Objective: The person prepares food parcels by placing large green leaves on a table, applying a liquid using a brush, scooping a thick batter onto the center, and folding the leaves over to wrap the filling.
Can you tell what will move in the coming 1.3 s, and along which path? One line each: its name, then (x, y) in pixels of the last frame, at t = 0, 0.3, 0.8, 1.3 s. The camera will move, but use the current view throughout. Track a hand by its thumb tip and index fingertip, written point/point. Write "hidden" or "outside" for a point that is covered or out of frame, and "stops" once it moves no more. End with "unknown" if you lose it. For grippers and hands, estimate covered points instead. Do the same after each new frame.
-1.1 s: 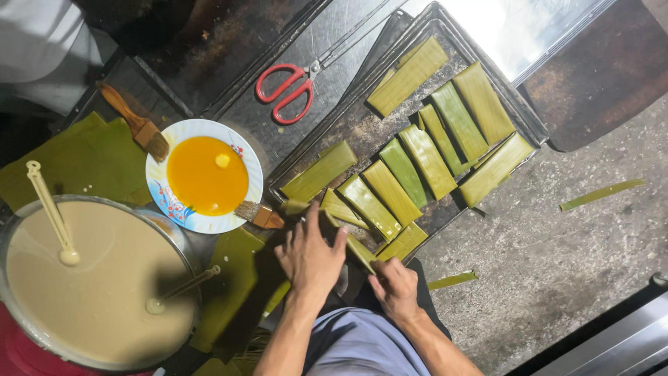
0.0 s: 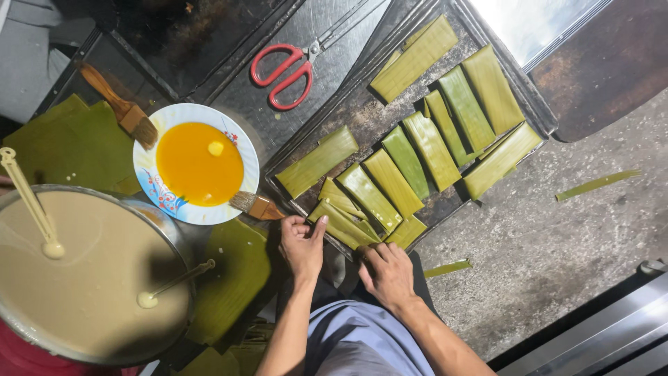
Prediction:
folded banana leaf parcel: (342, 227) (319, 221) stops
metal baking tray of leaf parcels: (409, 129) (409, 129) (354, 134) (383, 108)
left hand: (325, 218)/(304, 220) (319, 225)/(302, 222) (292, 232)/(287, 232) (276, 188)/(267, 187)
right hand: (362, 266)/(363, 248) (391, 231)/(395, 223) (460, 83)/(469, 77) (522, 81)/(510, 96)

